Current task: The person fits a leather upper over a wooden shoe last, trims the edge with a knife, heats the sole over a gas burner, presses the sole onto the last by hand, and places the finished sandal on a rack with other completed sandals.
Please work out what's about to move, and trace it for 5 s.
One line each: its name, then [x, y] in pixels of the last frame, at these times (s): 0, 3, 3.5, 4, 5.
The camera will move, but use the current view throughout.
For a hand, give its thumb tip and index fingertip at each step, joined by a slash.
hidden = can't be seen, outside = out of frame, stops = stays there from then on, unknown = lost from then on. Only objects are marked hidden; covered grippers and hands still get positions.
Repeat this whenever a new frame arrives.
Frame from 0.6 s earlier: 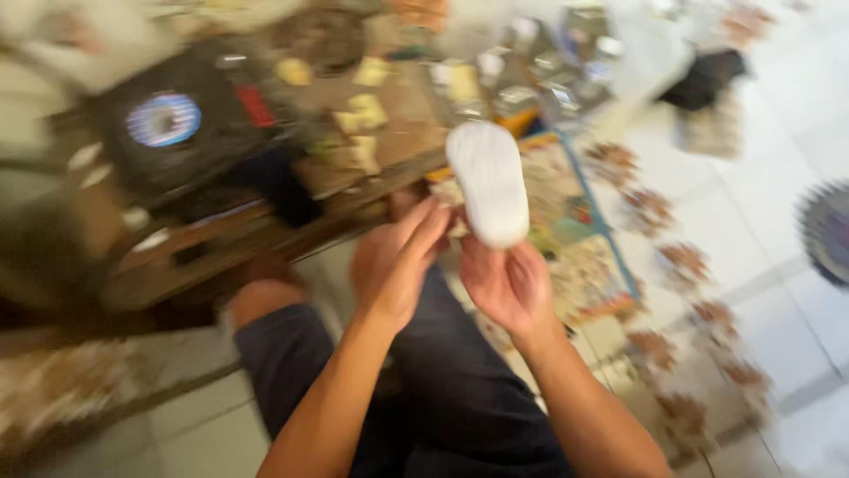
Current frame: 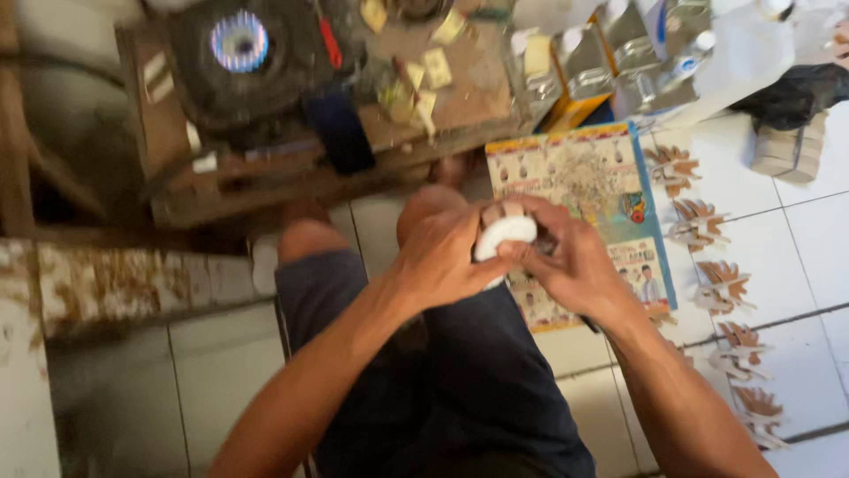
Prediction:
pink sandal with white sole on a wooden last: [504, 239] outside outside outside hidden
pink leather upper on a wooden last: hidden outside outside outside [350, 319]
left hand: [519, 256]/[493, 223] outside outside outside [236, 324]/[252, 273]

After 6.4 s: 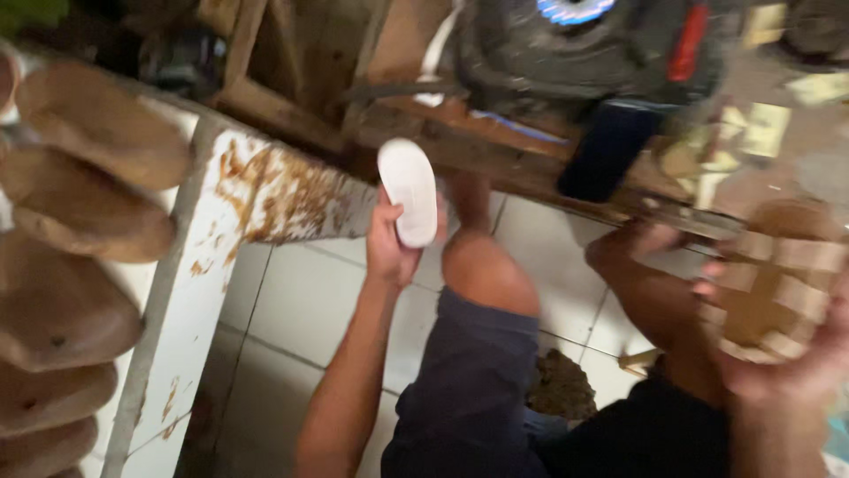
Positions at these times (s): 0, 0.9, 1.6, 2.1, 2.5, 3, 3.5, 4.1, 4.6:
pink leather upper on a wooden last: [773, 281] [721, 269] [726, 275] [754, 267] outside outside outside [743, 296] [630, 384]
white rubber sole: [409, 193] outside outside outside [552, 163] [560, 242] [567, 221] [558, 257] [586, 366]
left hand: [398, 209]/[409, 170] outside outside outside [541, 156]/[546, 120] [557, 213]/[583, 199] [549, 189]/[576, 169] [512, 221]/[556, 187] [559, 349]/[598, 291]
right hand: [838, 287]/[760, 256] [810, 253]/[732, 223] [812, 255]/[735, 225] [841, 245]/[771, 212] outside outside outside outside/[735, 228] [592, 432]/[689, 375]

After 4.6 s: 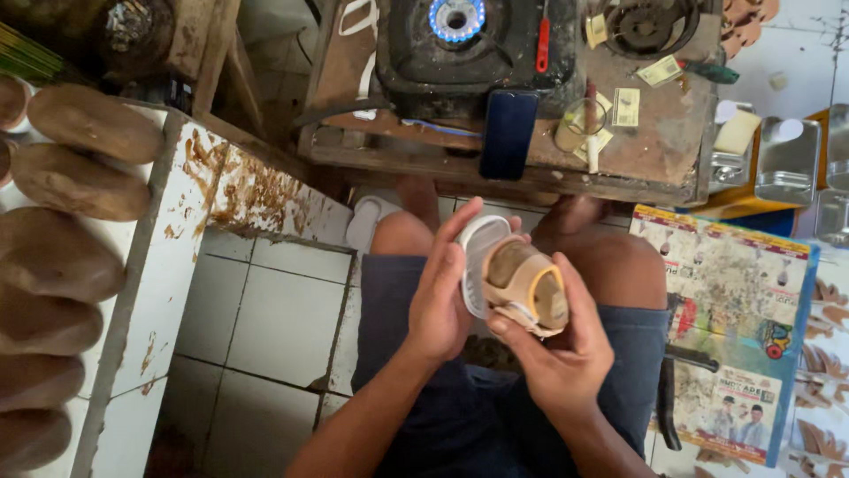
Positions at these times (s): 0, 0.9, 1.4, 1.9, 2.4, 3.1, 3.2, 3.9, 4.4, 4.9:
pink leather upper on a wooden last: [525, 284] [503, 308] [487, 358] [483, 362] [490, 359] [516, 414] [516, 440] outside outside outside
white rubber sole: [480, 263] [480, 268] [472, 309] [466, 312] [462, 321] [494, 362] [519, 372] [510, 438] [508, 421] [507, 431]
left hand: [451, 244]/[479, 205] [452, 274]/[484, 242] [433, 328]/[471, 291] [426, 334]/[464, 297] [432, 341]/[467, 304] [470, 341]/[506, 343] [476, 385]/[515, 361] [485, 442]/[524, 428] [477, 438]/[501, 435] [473, 445]/[497, 442]
right hand: [499, 322]/[558, 261] [477, 333]/[530, 280] [458, 374]/[520, 340] [451, 382]/[512, 340] [458, 385]/[517, 328] [509, 432]/[525, 388] [533, 452]/[523, 429] outside/[550, 453] outside/[540, 434] outside/[537, 439]

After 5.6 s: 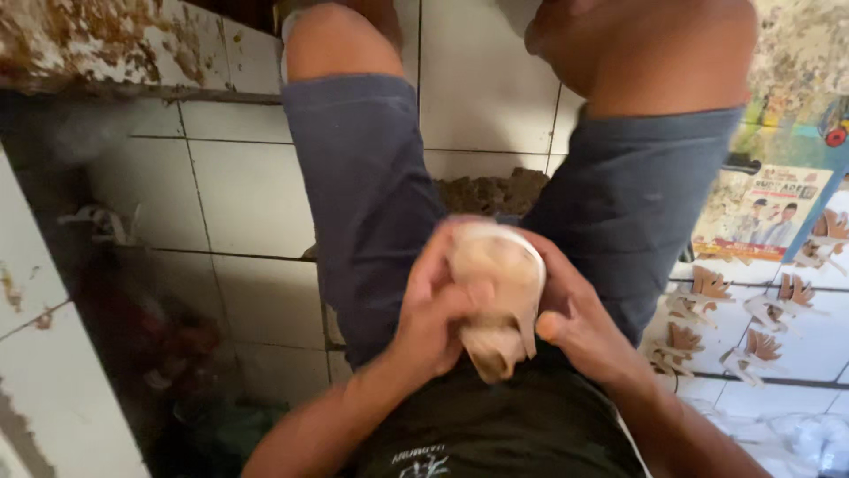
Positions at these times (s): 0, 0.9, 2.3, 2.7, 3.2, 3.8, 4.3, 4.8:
pink leather upper on a wooden last: [495, 299] hidden [513, 252] [510, 276] [530, 273] [534, 231] [510, 218] [508, 216]
white rubber sole: [507, 235] [530, 106] [546, 205] [539, 224] [573, 226] [572, 196] [549, 209] [552, 212]
black T-shaped metal hammer tool: [738, 163] [738, 163] [738, 163] [738, 163] [738, 163] [707, 218] [690, 179] [691, 216]
left hand: [484, 289]/[487, 237] [535, 166]/[505, 16] [476, 213]/[511, 141] [506, 278]/[531, 199] [558, 300]/[561, 217] [549, 266]/[536, 162] [497, 195]/[527, 150] [486, 185]/[537, 148]
right hand: [541, 320]/[507, 232] [504, 231]/[565, 152] [551, 283]/[574, 191] [559, 260]/[560, 202] [598, 274]/[601, 229] [679, 177]/[687, 166] [589, 196]/[568, 164] [600, 234]/[572, 211]

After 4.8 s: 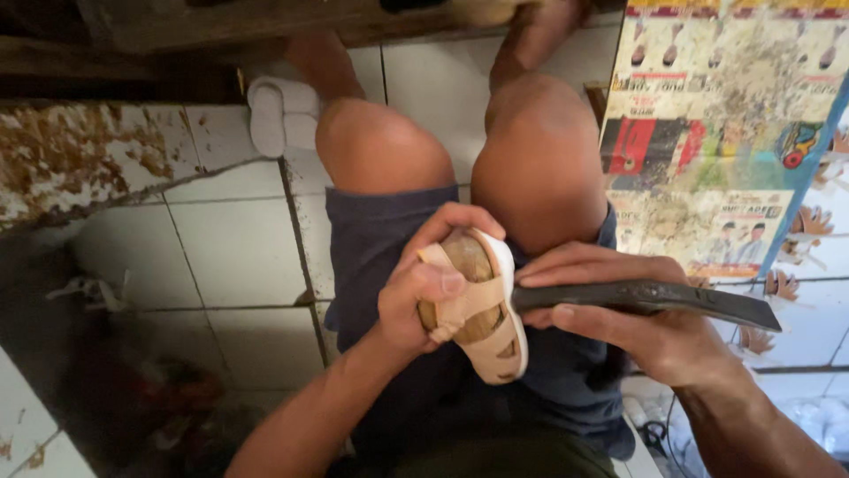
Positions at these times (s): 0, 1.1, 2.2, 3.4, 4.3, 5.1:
pink leather upper on a wooden last: [471, 305] [472, 305] [502, 336] [486, 334] [481, 317] [477, 309]
white rubber sole: [513, 299] [513, 294] [525, 308] [532, 308] [526, 287] [523, 274]
black T-shaped metal hammer tool: [643, 300] [651, 368] [673, 291] [673, 326] [653, 375] [651, 368]
left hand: [445, 281]/[494, 230] [423, 261]/[467, 211] [527, 379]/[516, 310] [492, 306]/[502, 279] [480, 278]/[493, 257] [480, 284]/[494, 265]
right hand: [563, 311]/[535, 287] [586, 373]/[553, 333] [614, 314]/[569, 292] [582, 334]/[561, 297] [568, 362]/[551, 323] [561, 360]/[545, 330]

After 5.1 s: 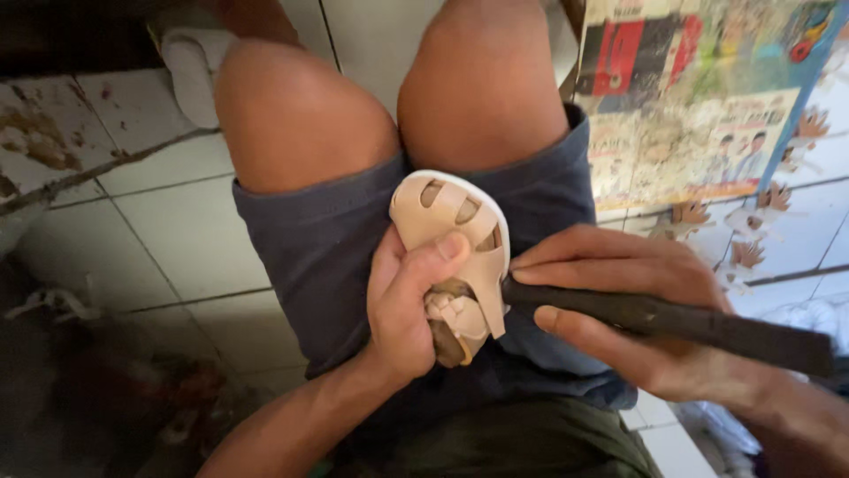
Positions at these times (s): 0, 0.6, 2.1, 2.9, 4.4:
pink leather upper on a wooden last: [450, 268] [456, 268] [472, 282] [499, 281] [318, 322]
white rubber sole: [499, 220] [497, 204] [492, 224] [505, 247] [433, 221]
black T-shaped metal hammer tool: [657, 316] [653, 284] [696, 255] [701, 225] [804, 447]
left hand: [449, 239]/[465, 215] [461, 244]/[474, 218] [494, 294]/[486, 246] [521, 314]/[490, 259] [436, 354]/outside
right hand: [550, 315]/[529, 282] [560, 274]/[542, 236] [583, 284]/[545, 248] [601, 283]/[557, 264] [682, 423]/[656, 320]

